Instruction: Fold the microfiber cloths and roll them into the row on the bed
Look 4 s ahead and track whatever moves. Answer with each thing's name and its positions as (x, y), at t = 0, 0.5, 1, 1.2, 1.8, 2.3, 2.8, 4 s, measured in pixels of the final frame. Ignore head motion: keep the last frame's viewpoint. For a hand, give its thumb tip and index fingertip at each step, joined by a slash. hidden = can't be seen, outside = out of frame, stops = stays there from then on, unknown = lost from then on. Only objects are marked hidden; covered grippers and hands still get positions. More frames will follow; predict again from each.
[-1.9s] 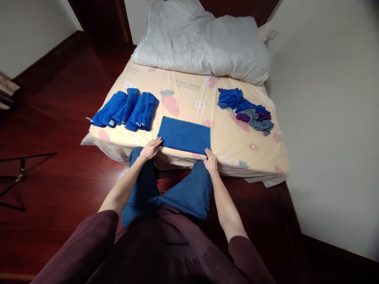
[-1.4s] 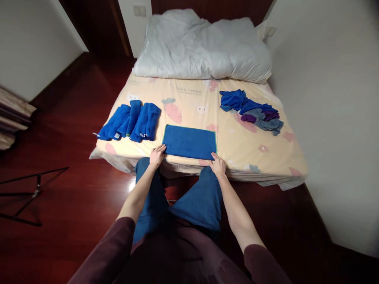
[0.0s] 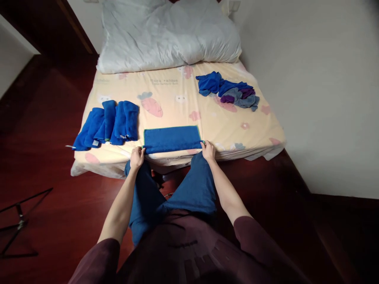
left hand: (144, 148)/(143, 151) (144, 148)/(144, 151) (145, 148)/(144, 149) (142, 148)/(140, 144) (151, 154)/(152, 144) (145, 154)/(151, 147) (140, 156)/(146, 149) (142, 150)/(141, 147)
right hand: (202, 142)/(202, 144) (202, 140)/(203, 141) (201, 141)/(202, 142) (204, 141)/(204, 139) (197, 148)/(194, 140) (199, 146)/(194, 141) (203, 147)/(198, 142) (201, 140)/(201, 137)

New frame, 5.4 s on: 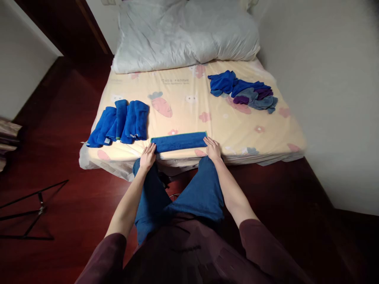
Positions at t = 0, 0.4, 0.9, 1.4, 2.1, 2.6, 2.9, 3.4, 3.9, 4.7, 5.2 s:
blue microfiber cloth with green trim: (179, 142) (179, 145) (179, 146) (179, 145) (180, 146) (181, 145) (180, 145) (178, 146) (180, 145) (165, 121) (119, 116)
left hand: (154, 154)/(157, 144) (152, 157)/(157, 149) (150, 156)/(153, 149) (149, 150)/(148, 146) (149, 150)/(147, 146) (157, 155)/(159, 146) (155, 156)/(153, 146) (168, 153)/(169, 153) unknown
right hand: (209, 146)/(203, 139) (211, 148)/(204, 142) (211, 147)/(206, 141) (209, 141)/(209, 136) (208, 142)/(209, 137) (204, 146)/(201, 138) (205, 148)/(203, 141) (190, 145)/(186, 139) (189, 147)/(185, 141) (169, 140)/(170, 136) (119, 136)/(123, 134)

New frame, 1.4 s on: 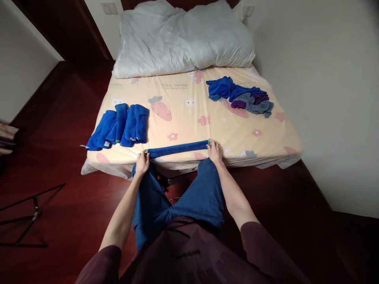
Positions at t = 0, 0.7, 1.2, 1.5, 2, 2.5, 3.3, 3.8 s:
blue microfiber cloth with green trim: (178, 148) (179, 149) (180, 149) (179, 148) (178, 149) (179, 148) (165, 125) (120, 120)
left hand: (148, 154)/(147, 150) (149, 153)/(147, 150) (157, 158)/(159, 149) (154, 159)/(153, 149) (168, 156)/(168, 156) unknown
right hand: (208, 145)/(208, 140) (207, 145)/(207, 140) (203, 149)/(200, 142) (204, 151)/(202, 144) (190, 148)/(185, 142) (189, 150)/(184, 145) (168, 144)/(169, 139) (119, 139)/(123, 137)

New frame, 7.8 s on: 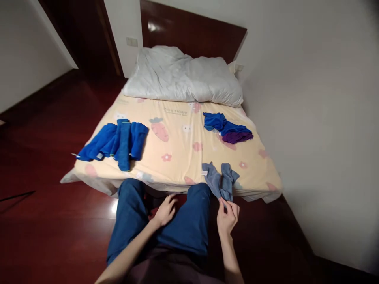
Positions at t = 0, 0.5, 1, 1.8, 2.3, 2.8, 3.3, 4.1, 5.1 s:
grey microfiber cloth: (220, 181) (179, 250) (204, 249) (169, 237) (126, 236) (155, 238) (220, 198) (213, 187) (219, 156)
left hand: (174, 206)/(178, 202) (155, 244)/(163, 233) (171, 247)/(178, 239) (120, 212)/(127, 199) unknown
right hand: (220, 200)/(219, 198) (156, 239)/(154, 244) (172, 244)/(171, 249) (180, 248)/(181, 243) (192, 256)/(192, 254) (241, 217)/(239, 214) (298, 176)/(293, 173) (298, 176)/(293, 172) (280, 149)/(280, 149)

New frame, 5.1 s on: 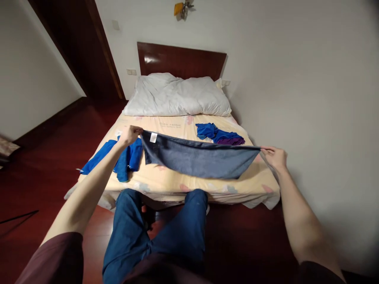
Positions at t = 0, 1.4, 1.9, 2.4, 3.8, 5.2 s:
grey microfiber cloth: (198, 158) (187, 167) (185, 168) (186, 169) (184, 168) (185, 164)
left hand: (143, 131)/(143, 132) (145, 184)/(145, 184) (170, 158)/(167, 152) (163, 153)/(161, 148) (166, 153)/(163, 147) (165, 175)/(165, 165)
right hand: (261, 150)/(260, 149) (233, 188)/(230, 185) (189, 161)/(191, 156) (220, 157)/(222, 154) (202, 157)/(203, 152) (204, 170)/(205, 163)

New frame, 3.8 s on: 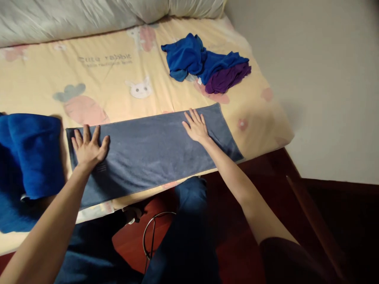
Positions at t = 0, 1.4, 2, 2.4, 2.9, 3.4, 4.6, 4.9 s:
left hand: (110, 138)/(99, 126) (119, 192)/(110, 173) (108, 183)/(101, 167) (92, 194)/(83, 178) (92, 195)/(83, 178) (100, 185)/(92, 169) (96, 217)/(86, 199) (89, 241)/(84, 220)
right hand: (183, 123)/(184, 112) (193, 153)/(193, 138) (194, 154)/(191, 145) (231, 149)/(233, 149) (234, 147)/(240, 137) (217, 144)/(219, 133) (236, 153)/(239, 142) (196, 194)/(195, 181)

